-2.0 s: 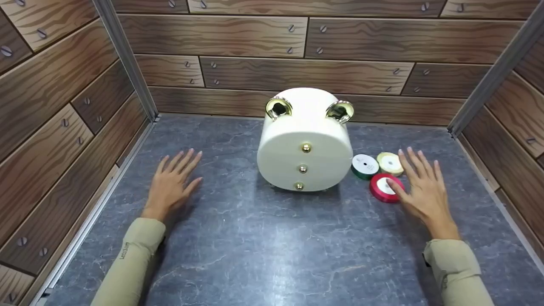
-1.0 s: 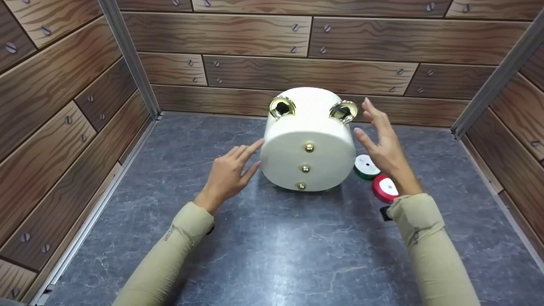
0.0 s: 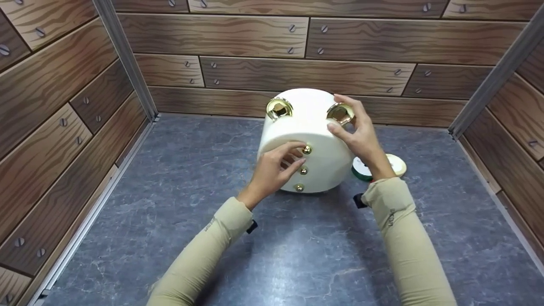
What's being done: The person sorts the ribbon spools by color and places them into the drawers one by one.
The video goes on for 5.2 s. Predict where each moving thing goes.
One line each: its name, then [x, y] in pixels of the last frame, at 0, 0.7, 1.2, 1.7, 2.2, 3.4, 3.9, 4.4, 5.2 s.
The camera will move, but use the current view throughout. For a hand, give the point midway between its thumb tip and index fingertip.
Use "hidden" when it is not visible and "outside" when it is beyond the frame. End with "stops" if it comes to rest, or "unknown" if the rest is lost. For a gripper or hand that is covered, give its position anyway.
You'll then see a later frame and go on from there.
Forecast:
arched cream top drawer with gold knob: [307, 147] [307, 147] [307, 147] [308, 150] [307, 154] [307, 168] stops
left hand: [312, 157] [317, 154] [317, 154] [318, 157] [317, 163] [316, 178] [316, 182] stops
right hand: [339, 117] [338, 118] [339, 119] [339, 119] [338, 119] [338, 118] [339, 118] [339, 118] [372, 125]

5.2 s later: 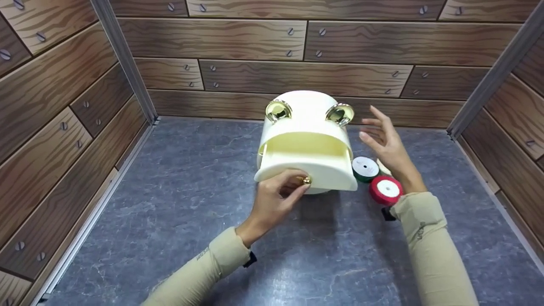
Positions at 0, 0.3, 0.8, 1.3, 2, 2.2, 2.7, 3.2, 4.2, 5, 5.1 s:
red ribbon spool: [387, 190] [387, 190] [387, 190] [386, 190] [386, 190] [387, 190] [390, 182] [390, 166] [370, 156] [356, 154] [355, 155]
right hand: [371, 126] [386, 152] [393, 181] [390, 191] [390, 193] [391, 193] [394, 186] [395, 171] [374, 162] [361, 161] [361, 161]

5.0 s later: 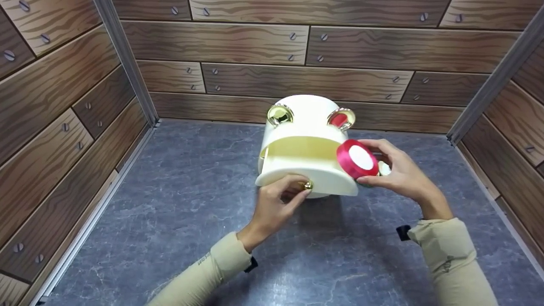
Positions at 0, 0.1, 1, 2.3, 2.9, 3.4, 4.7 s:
red ribbon spool: [358, 159] [358, 160] [350, 161] [324, 159] stops
right hand: [362, 165] [362, 166] [358, 165] [354, 160] [354, 121] [341, 123] [341, 124]

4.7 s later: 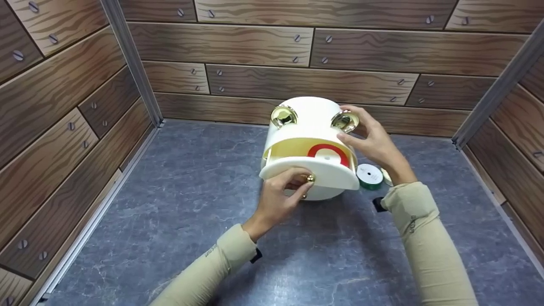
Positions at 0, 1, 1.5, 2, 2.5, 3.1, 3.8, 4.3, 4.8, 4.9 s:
arched cream top drawer with gold knob: [310, 173] [311, 164] [311, 160] [311, 156] stops
left hand: [319, 183] [320, 174] [321, 169] [321, 165] [320, 163] [320, 162] [320, 162] [317, 165] [312, 182] [312, 183]

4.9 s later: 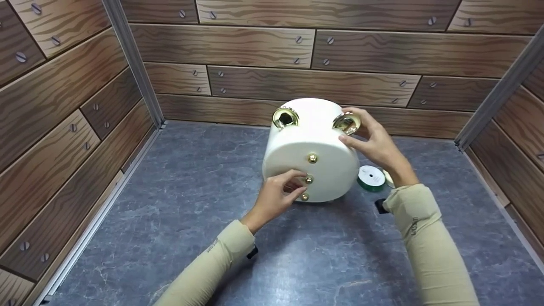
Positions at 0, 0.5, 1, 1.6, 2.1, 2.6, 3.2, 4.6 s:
rectangular cream middle drawer with gold knob: [309, 179] [310, 179] [310, 179] [310, 180] [311, 180] [311, 182] [310, 184] [311, 190]
left hand: [314, 185] [318, 184] [318, 184] [318, 184] [318, 186] [318, 188] [318, 191] [317, 200]

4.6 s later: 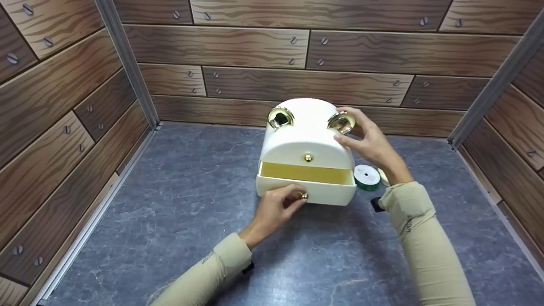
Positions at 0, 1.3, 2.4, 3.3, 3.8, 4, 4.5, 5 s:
rectangular cream middle drawer with gold knob: [306, 190] [307, 197] stops
left hand: [313, 199] [315, 210] [315, 214] stops
right hand: [342, 129] [342, 128] [342, 128] [343, 127] [367, 126] [372, 136] [372, 167] [370, 178]

